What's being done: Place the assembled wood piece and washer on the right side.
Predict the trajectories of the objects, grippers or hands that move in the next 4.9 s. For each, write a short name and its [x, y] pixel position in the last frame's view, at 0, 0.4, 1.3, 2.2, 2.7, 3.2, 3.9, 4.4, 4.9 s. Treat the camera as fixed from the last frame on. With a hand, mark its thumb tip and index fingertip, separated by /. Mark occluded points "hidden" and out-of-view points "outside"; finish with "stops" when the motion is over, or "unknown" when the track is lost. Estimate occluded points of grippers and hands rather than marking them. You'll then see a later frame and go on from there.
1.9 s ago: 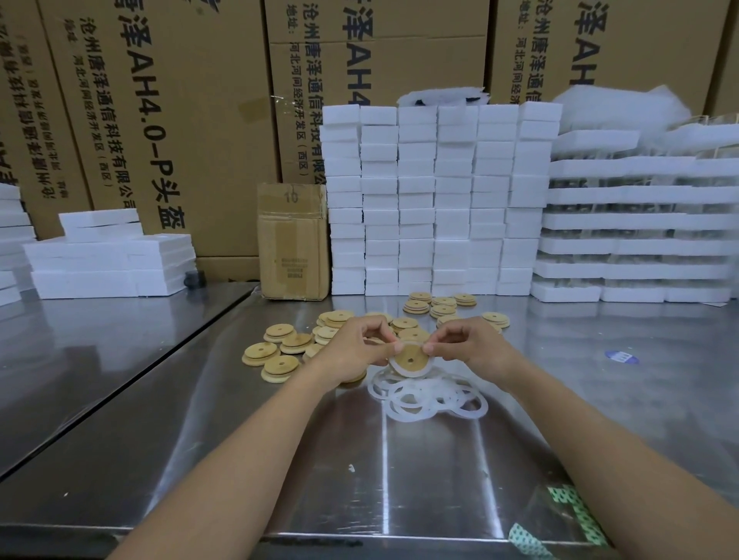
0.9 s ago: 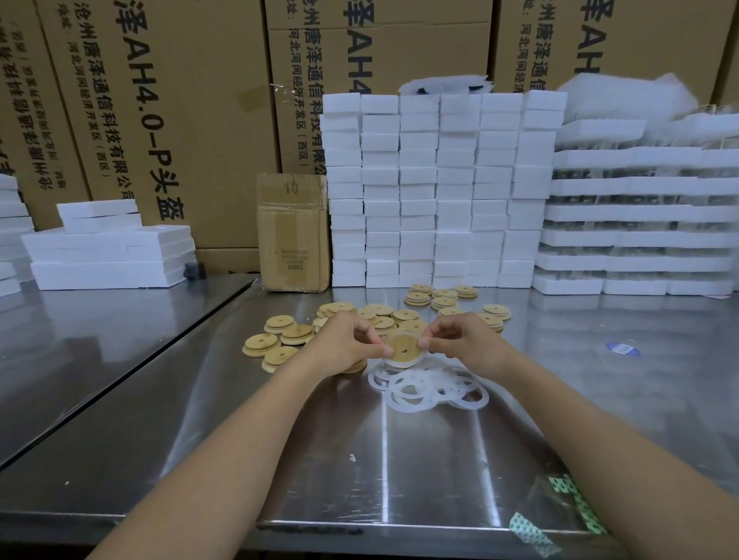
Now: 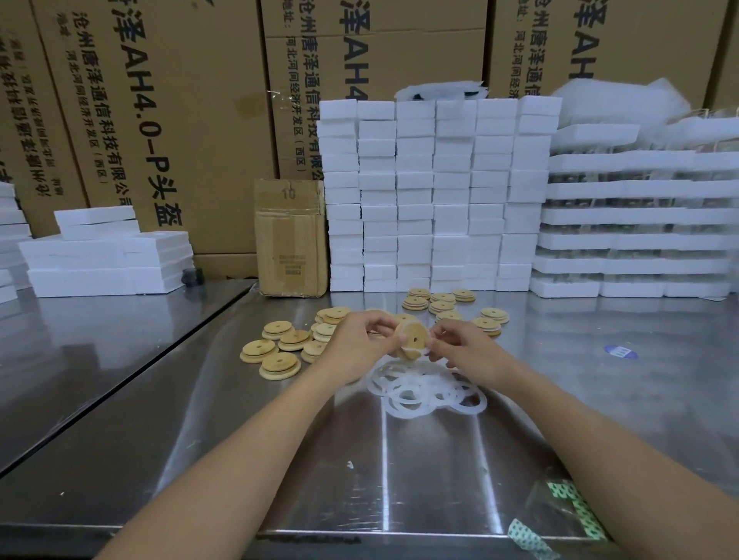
round wooden lid with hole: [412, 338] [410, 339] [405, 332] [403, 351] [405, 349] [406, 355] [411, 349] [411, 357] [408, 355]
translucent white washer ring: [412, 335] [409, 336] [403, 329] [403, 350] [405, 348] [406, 353] [411, 348] [411, 355] [408, 353]
left hand: [405, 338]/[403, 331] [416, 339]/[413, 318] [406, 319]/[411, 303] [412, 336]/[410, 325] [409, 339]/[411, 326] [408, 339]/[407, 337] [404, 343]/[405, 337] [405, 348]/[401, 344] [400, 341]/[400, 329]
right hand: [427, 342]/[431, 348] [424, 322]/[425, 331] [422, 320]/[426, 332] [411, 341]/[420, 340] [422, 330]/[427, 335] [410, 345]/[420, 343] [424, 333]/[429, 335] [423, 345]/[427, 346] [419, 356]/[423, 342]

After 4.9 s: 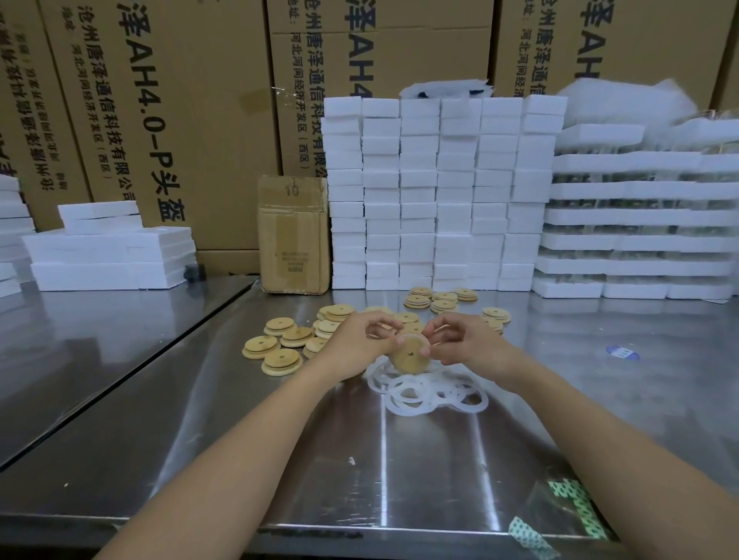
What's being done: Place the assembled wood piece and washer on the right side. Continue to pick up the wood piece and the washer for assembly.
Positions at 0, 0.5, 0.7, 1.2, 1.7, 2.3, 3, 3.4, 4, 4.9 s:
round wooden lid with hole: [410, 353] [402, 348] [402, 345] [410, 334] [427, 334] [486, 341] [487, 322] [487, 322] hidden hidden
translucent white washer ring: [410, 351] [406, 348] [407, 345] [410, 334] [427, 334] [486, 342] [487, 323] [487, 323] hidden hidden
round wooden lid with hole: hidden hidden hidden hidden hidden hidden [382, 328] [390, 331] [412, 332] [427, 347]
translucent white washer ring: hidden hidden hidden hidden hidden hidden hidden [437, 372] [422, 337] [427, 346]
left hand: [402, 339]/[403, 327] [420, 364]/[416, 326] [421, 354]/[418, 325] [412, 318]/[409, 308] [404, 314]/[411, 319] [389, 319]/[394, 324] [378, 353]/[380, 338] [395, 344]/[403, 331] [406, 309]/[409, 313] [426, 331]/[427, 332]
right hand: [421, 354]/[425, 340] [413, 347]/[410, 337] [413, 349]/[408, 334] [407, 359]/[405, 308] [419, 351]/[430, 319] [473, 345]/[499, 329] [461, 354]/[461, 336] [435, 362]/[437, 365] [426, 334]/[429, 329] [430, 329]/[434, 332]

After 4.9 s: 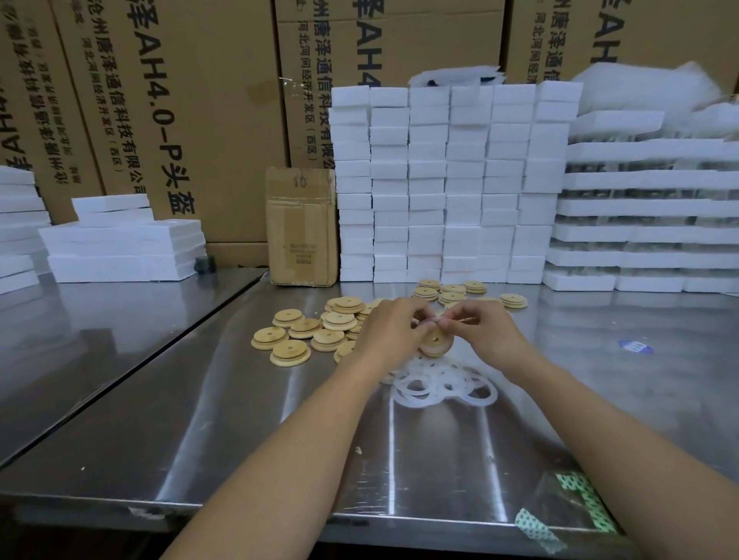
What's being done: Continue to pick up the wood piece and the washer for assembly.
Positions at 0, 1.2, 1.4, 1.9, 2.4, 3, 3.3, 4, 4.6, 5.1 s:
round wooden lid with hole: [434, 339] [428, 339] [429, 339] [429, 340] [430, 339] [431, 338] [428, 337] [429, 336] [424, 307] [424, 311]
translucent white washer ring: [434, 338] [428, 344] [429, 345] [429, 343] [430, 343] [431, 342] [428, 341] [429, 338] [423, 307] [424, 307]
left hand: [434, 323]/[434, 325] [422, 330]/[414, 330] [424, 331]/[414, 331] [417, 343]/[404, 344] [415, 347]/[404, 347] [417, 342]/[402, 348] [418, 349]/[402, 354] [424, 353]/[408, 358] [438, 328]/[426, 291] [433, 315]/[429, 294]
right hand: [438, 321]/[442, 324] [442, 327]/[447, 331] [445, 327]/[448, 332] [447, 328]/[451, 334] [445, 332]/[449, 336] [449, 345]/[454, 347] [448, 345]/[454, 349] [441, 341]/[451, 342] [441, 317]/[439, 301] [440, 320]/[443, 305]

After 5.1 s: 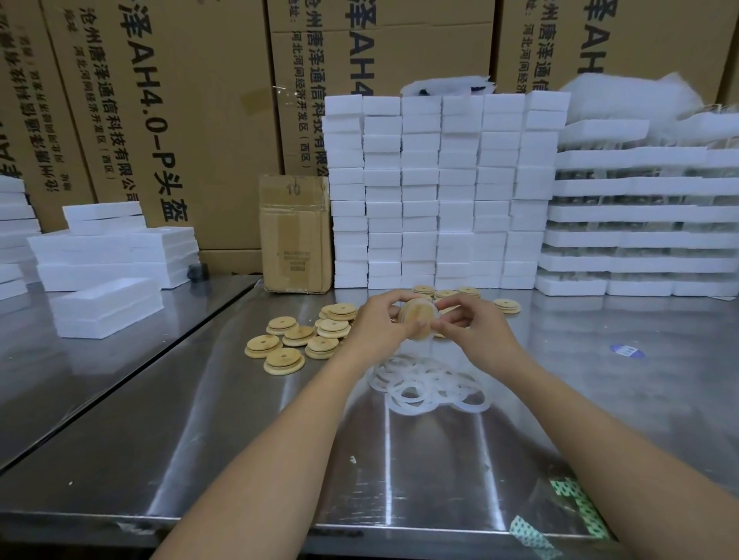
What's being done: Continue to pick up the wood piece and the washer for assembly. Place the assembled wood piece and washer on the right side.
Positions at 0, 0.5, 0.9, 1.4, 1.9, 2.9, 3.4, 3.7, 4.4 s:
round wooden lid with hole: [418, 318] [417, 317] [405, 314] [410, 320] [412, 332] [419, 327] [429, 323] [494, 342] hidden
translucent white washer ring: [418, 314] [417, 315] [406, 313] [410, 320] [412, 331] [419, 326] [429, 324] [494, 343] hidden
left hand: [427, 321]/[422, 300] [421, 319]/[419, 300] [409, 314]/[408, 294] [414, 322]/[418, 298] [417, 337]/[425, 310] [422, 319]/[425, 305] [416, 303]/[418, 301] [400, 299]/[406, 302] [357, 337]/[357, 327]
right hand: [433, 326]/[436, 311] [442, 324]/[454, 315] [451, 326]/[454, 326] [432, 320]/[433, 316] [431, 328]/[433, 329] [433, 326]/[430, 310] [422, 336]/[431, 316] [479, 344]/[512, 357] [457, 346]/[458, 352]

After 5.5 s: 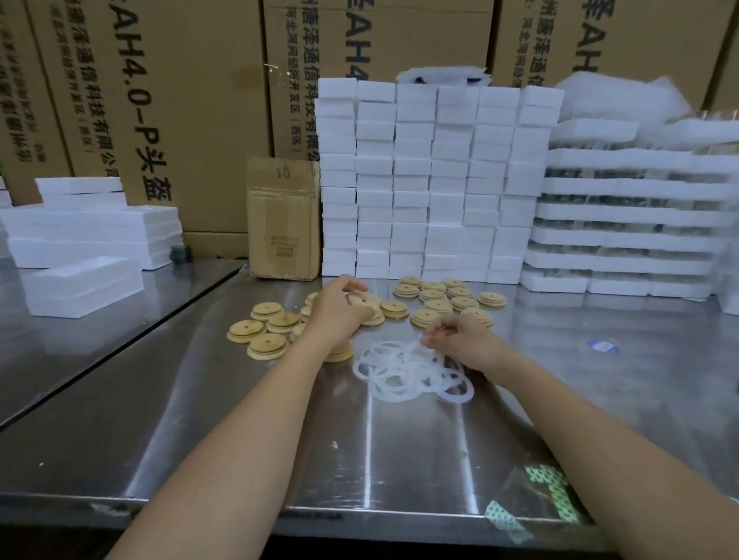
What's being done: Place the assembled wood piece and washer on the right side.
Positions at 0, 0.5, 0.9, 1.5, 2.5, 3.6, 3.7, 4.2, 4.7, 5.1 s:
round wooden lid with hole: [359, 305] [396, 318] [397, 325] [395, 330] [408, 345] [412, 334] stops
translucent white washer ring: [423, 352] [417, 342] [421, 332] [420, 323] [421, 334] stops
left hand: [369, 310]/[366, 291] [392, 321]/[401, 303] [386, 317]/[402, 304] [397, 310]/[408, 312] [435, 348]/[430, 337] [423, 325]/[429, 317] [424, 337]/[430, 320] [407, 328]/[417, 312] stops
right hand: [422, 341]/[427, 343] [416, 326]/[415, 328] [429, 326]/[420, 321] [425, 315]/[422, 305] [422, 323]/[424, 313] [417, 329]/[416, 316] [417, 326]/[419, 315] [424, 322]/[427, 313] [428, 324]/[430, 309] [436, 333]/[441, 324]

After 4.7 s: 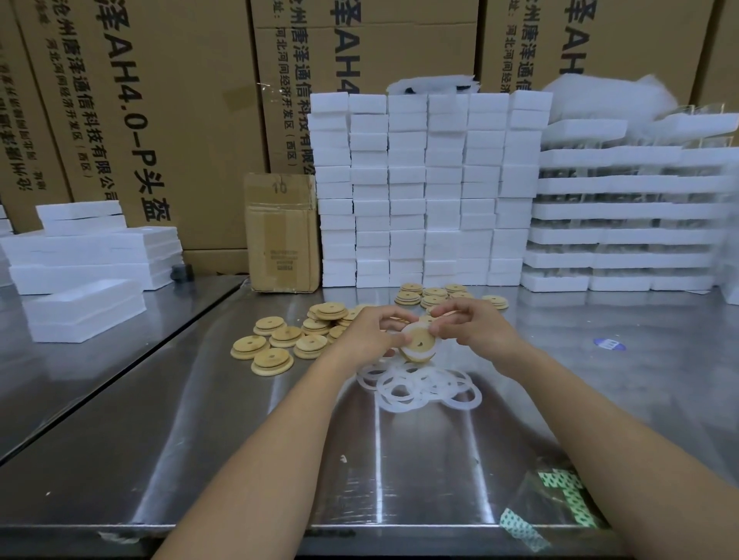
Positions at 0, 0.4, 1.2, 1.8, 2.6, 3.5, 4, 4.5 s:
round wooden lid with hole: [419, 343] [420, 343] [420, 342] [417, 315] [422, 311] [425, 303] [422, 303] [418, 301]
translucent white washer ring: [419, 339] [420, 339] [420, 340] [417, 315] [422, 307] [425, 304] [422, 304] [418, 303]
left hand: [410, 337]/[417, 320] [411, 337]/[418, 321] [414, 345]/[420, 330] [410, 311]/[411, 298] [410, 305]/[404, 319] [420, 307]/[413, 314] [418, 311]/[406, 301] [421, 310]/[413, 303]
right hand: [431, 331]/[433, 316] [439, 339]/[444, 330] [442, 353]/[439, 339] [426, 333]/[434, 317] [430, 312]/[426, 324] [436, 306]/[429, 317] [432, 312]/[426, 313] [429, 312]/[424, 315]

